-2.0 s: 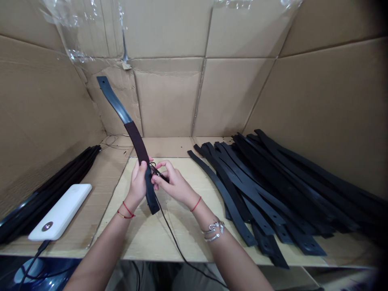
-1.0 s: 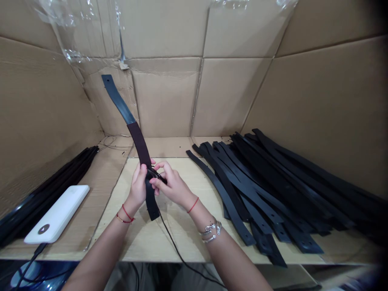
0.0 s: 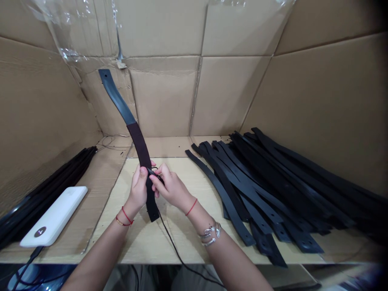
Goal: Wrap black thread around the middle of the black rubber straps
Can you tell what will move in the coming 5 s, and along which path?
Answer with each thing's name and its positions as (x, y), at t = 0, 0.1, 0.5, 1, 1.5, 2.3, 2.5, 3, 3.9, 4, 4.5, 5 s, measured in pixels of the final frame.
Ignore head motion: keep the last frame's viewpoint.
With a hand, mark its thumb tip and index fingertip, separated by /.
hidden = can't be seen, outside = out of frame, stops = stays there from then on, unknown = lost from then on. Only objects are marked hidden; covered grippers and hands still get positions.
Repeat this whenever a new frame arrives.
black rubber strap with thread-wrapped middle: (140, 145) (141, 144) (140, 144) (140, 145) (141, 144) (140, 144) (140, 143) (140, 144) (138, 144) (138, 145) (147, 147) (156, 153)
small black thread snips: (157, 177) (157, 177) (157, 177) (157, 177) (158, 178) (157, 177) (157, 177) (157, 177) (159, 176) (165, 171) (176, 178) (184, 182)
black thread: (167, 230) (167, 230) (167, 230) (167, 229) (167, 230) (166, 230) (166, 230) (167, 230) (168, 230) (168, 231) (171, 240) (180, 249)
left hand: (145, 166)/(154, 166) (144, 166)/(154, 165) (144, 166)/(154, 166) (144, 167)/(154, 166) (145, 166)/(154, 166) (143, 166)/(153, 164) (143, 166)/(153, 164) (143, 166)/(152, 165) (142, 165)/(152, 164) (141, 165)/(151, 164) (150, 167)/(156, 166) (162, 176)/(160, 174)
right hand: (151, 177)/(156, 176) (150, 178)/(155, 176) (151, 177)/(155, 177) (151, 178)/(155, 177) (151, 178)/(155, 178) (150, 178)/(156, 176) (149, 178)/(156, 176) (150, 178)/(156, 179) (151, 177)/(158, 174) (159, 169)/(165, 167) (175, 170)/(177, 168) (185, 202)/(179, 205)

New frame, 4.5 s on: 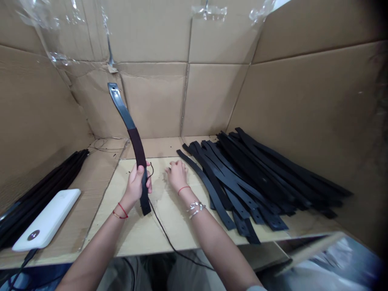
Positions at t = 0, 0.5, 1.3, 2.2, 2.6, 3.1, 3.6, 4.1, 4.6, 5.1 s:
black rubber strap with thread-wrapped middle: (138, 147) (147, 152) (149, 162) (141, 151) (149, 153) (151, 154) (152, 154) (144, 152) (141, 150) (138, 148)
small black thread snips: (167, 174) (174, 178) (174, 178) hidden hidden hidden hidden (171, 172) (162, 168) (151, 174)
black thread: (162, 228) (169, 233) outside outside outside hidden hidden hidden hidden hidden
left hand: (142, 165)/(148, 165) (153, 173)/(151, 171) (156, 174)/(153, 173) (145, 166)/(154, 164) (150, 169)/(157, 172) (150, 168)/(159, 165) (151, 171)/(155, 164) (147, 167)/(149, 162) (145, 166)/(146, 159) (143, 166)/(140, 156)
right hand: (166, 168)/(168, 166) (173, 194)/(169, 198) outside (153, 159)/(151, 163) (150, 175)/(153, 168) (151, 175)/(152, 167) (151, 175)/(149, 169) (168, 170)/(176, 168) (159, 163)/(160, 164) (148, 174)/(150, 177)

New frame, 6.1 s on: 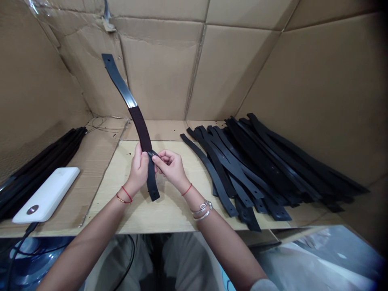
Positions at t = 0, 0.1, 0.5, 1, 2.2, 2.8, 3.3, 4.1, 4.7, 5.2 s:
black rubber strap with thread-wrapped middle: (142, 129) (143, 130) (148, 131) (145, 129) (145, 128) (145, 129) (149, 131) (147, 130) (130, 135) (21, 152)
left hand: (147, 151)/(143, 139) (148, 152)/(146, 140) (151, 152)/(153, 145) (147, 148)/(147, 140) (143, 148)/(146, 138) (145, 148)/(146, 139) (148, 151)/(151, 143) (148, 150)/(150, 142) (135, 140)/(137, 141) (37, 154)/(27, 158)

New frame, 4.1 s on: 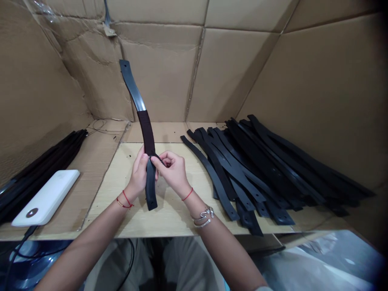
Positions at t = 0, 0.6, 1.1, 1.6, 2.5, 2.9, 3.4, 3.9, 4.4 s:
black rubber strap with thread-wrapped middle: (147, 133) (129, 137) (22, 155) (29, 165) hidden hidden hidden hidden hidden
plain black rubber strap: (210, 171) (210, 171) (210, 171) (210, 171) (210, 170) (207, 165) (163, 152) (156, 155) (165, 141)
small black thread snips: (159, 159) (162, 156) (161, 156) (162, 159) (179, 159) stops
left hand: (147, 152)/(150, 144) (134, 142)/(136, 143) (37, 157)/(28, 161) (45, 166)/(31, 152) (162, 160)/(158, 151) (164, 157)/(161, 151) (160, 150)/(163, 147) (148, 142)/(151, 143) (149, 146)/(150, 145)
right hand: (152, 159)/(156, 164) (156, 155)/(162, 162) (155, 155)/(161, 161) (156, 158)/(161, 162) (196, 154)/(196, 151) (194, 152)/(196, 145) (160, 155)/(162, 152) (161, 153)/(163, 146) (183, 138)/(178, 138)

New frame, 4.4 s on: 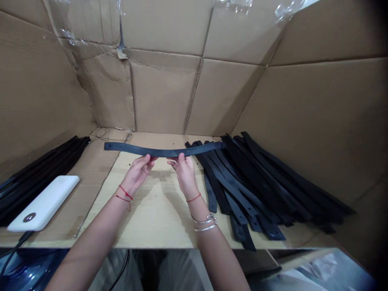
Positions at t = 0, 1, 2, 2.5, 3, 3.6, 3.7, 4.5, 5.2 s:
plain black rubber strap: (165, 153) (153, 174) (164, 182) (159, 180) (155, 181) (146, 187) (143, 184) (139, 181) (140, 182)
black thread: hidden outside outside (191, 206) (182, 204) (181, 211) (177, 205) (159, 189) (159, 187)
left hand: (150, 156)/(151, 155) (140, 152)/(151, 155) (147, 157)/(158, 162) (152, 156)/(166, 165) (162, 162)/(166, 169) (157, 162)/(155, 165) (151, 159)/(149, 162) (140, 153)/(140, 156) (142, 154)/(143, 156)
right hand: (181, 151)/(176, 151) outside outside (182, 171)/(180, 168) (162, 164)/(161, 164) (156, 167)/(159, 164) (155, 174)/(157, 170) (172, 225)/(168, 218) (173, 224)/(169, 218)

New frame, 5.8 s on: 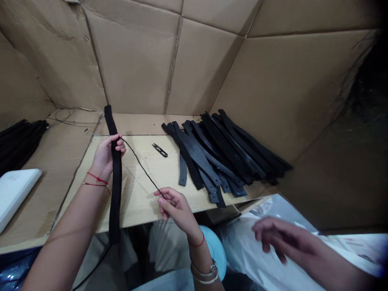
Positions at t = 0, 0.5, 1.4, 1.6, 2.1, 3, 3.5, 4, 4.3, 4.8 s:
plain black rubber strap: (116, 164) (117, 163) (119, 164) (119, 164) (121, 168) (134, 163) (137, 165) (137, 167) (137, 167) (133, 164)
black thread: (143, 168) (142, 169) (145, 169) (143, 167) (144, 147) (162, 172) (168, 178) (164, 181) stops
left hand: (119, 137)/(120, 137) (122, 136)/(120, 140) (125, 136)/(124, 139) (126, 136)/(125, 139) (129, 137)/(127, 140) (128, 136)/(144, 142) (133, 139)/(146, 145) (143, 147)/(145, 149) (145, 147)/(145, 148) (140, 144)/(137, 138)
right hand: (159, 198)/(154, 195) (161, 193)/(156, 194) (162, 192)/(158, 194) (159, 189)/(156, 192) unknown

